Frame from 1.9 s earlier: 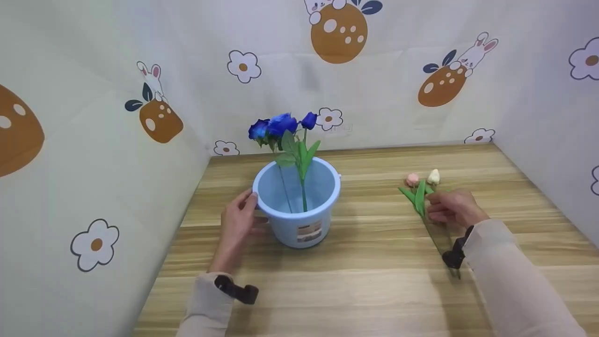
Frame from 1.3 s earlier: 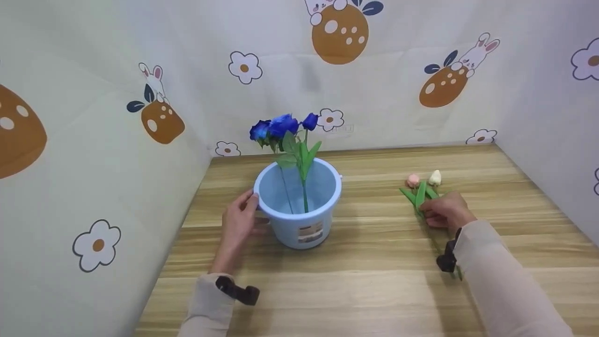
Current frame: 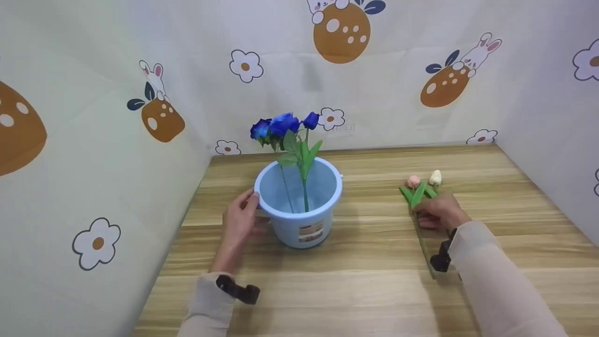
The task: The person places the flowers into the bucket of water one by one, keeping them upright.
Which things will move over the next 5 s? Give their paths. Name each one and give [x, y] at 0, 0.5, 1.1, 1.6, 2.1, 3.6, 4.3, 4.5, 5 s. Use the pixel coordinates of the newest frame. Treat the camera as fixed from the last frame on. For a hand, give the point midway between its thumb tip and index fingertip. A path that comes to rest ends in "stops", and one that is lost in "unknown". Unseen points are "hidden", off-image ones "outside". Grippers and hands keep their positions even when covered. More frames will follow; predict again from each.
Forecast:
pink tulip: [414, 213] [410, 210] [406, 206] [402, 203] [399, 198] [388, 188] [386, 184] [384, 183] [383, 180]
right hand: [413, 213] [407, 208] [403, 204] [397, 200] [395, 196] [387, 182] [384, 180] stops

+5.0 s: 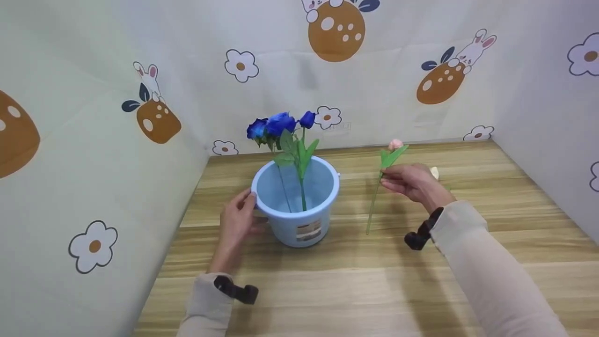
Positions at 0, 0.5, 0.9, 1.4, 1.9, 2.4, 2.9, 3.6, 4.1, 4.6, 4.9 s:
pink tulip: [380, 178] [376, 174] [372, 171] [368, 166] [363, 160] [359, 155] [354, 150] [342, 148] [332, 152] [325, 155] [323, 157]
right hand: [379, 174] [376, 171] [372, 167] [368, 162] [364, 158] [359, 153] [355, 146] [343, 144] [332, 149] [324, 153] [323, 154]

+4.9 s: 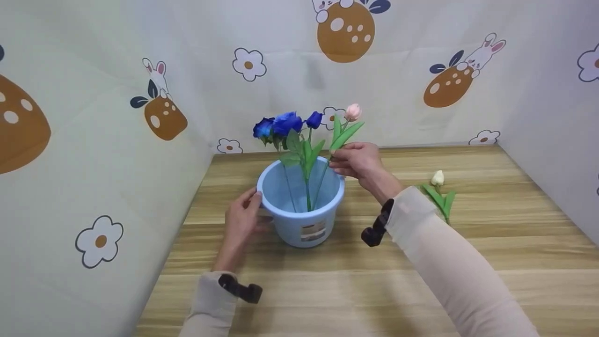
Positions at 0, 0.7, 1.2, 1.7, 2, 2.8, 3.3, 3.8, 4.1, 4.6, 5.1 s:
pink tulip: [329, 157] [324, 161] [320, 165] [317, 168] [314, 170] stops
right hand: [329, 155] [324, 162] [320, 168] [320, 171] [319, 174] [318, 173] [318, 172] [315, 168] [324, 162] [352, 159] [393, 169]

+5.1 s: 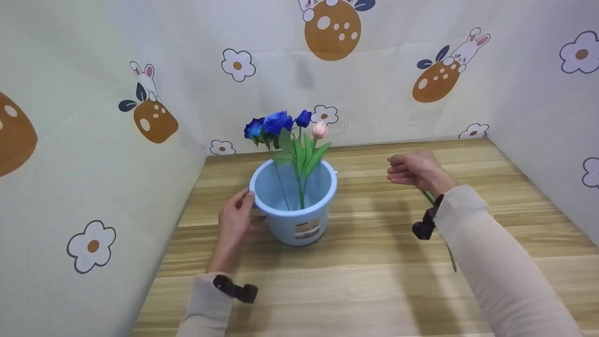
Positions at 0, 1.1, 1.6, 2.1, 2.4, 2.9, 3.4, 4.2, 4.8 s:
white tulip: [433, 201] [433, 201] [442, 204] [439, 201] [438, 201] [433, 201] [429, 202] [417, 188] [403, 179]
right hand: [384, 165] [436, 197] [438, 203] [433, 206] [432, 209] [428, 209] [423, 207] [406, 192] [392, 180]

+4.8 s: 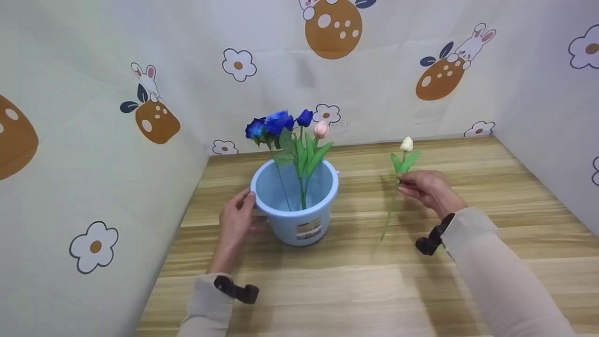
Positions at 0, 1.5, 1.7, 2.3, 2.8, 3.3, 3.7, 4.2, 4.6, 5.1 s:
white tulip: [398, 183] [378, 164] [377, 163] [371, 158] [368, 153] [363, 149] [354, 148] [339, 150] [331, 155] [325, 162]
right hand: [395, 180] [376, 161] [375, 160] [368, 155] [367, 150] [362, 144] [355, 144] [340, 147] [332, 152] [324, 160]

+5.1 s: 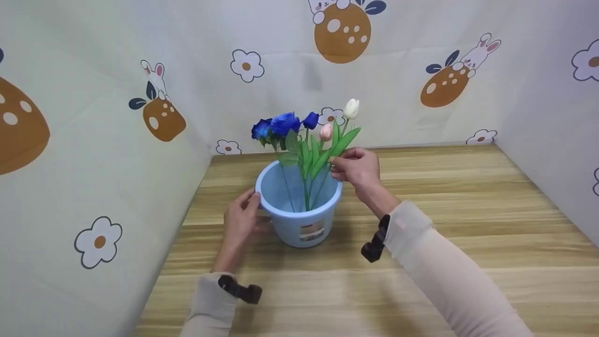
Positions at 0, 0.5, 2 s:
right hand: [329, 162] [326, 167] [321, 175]

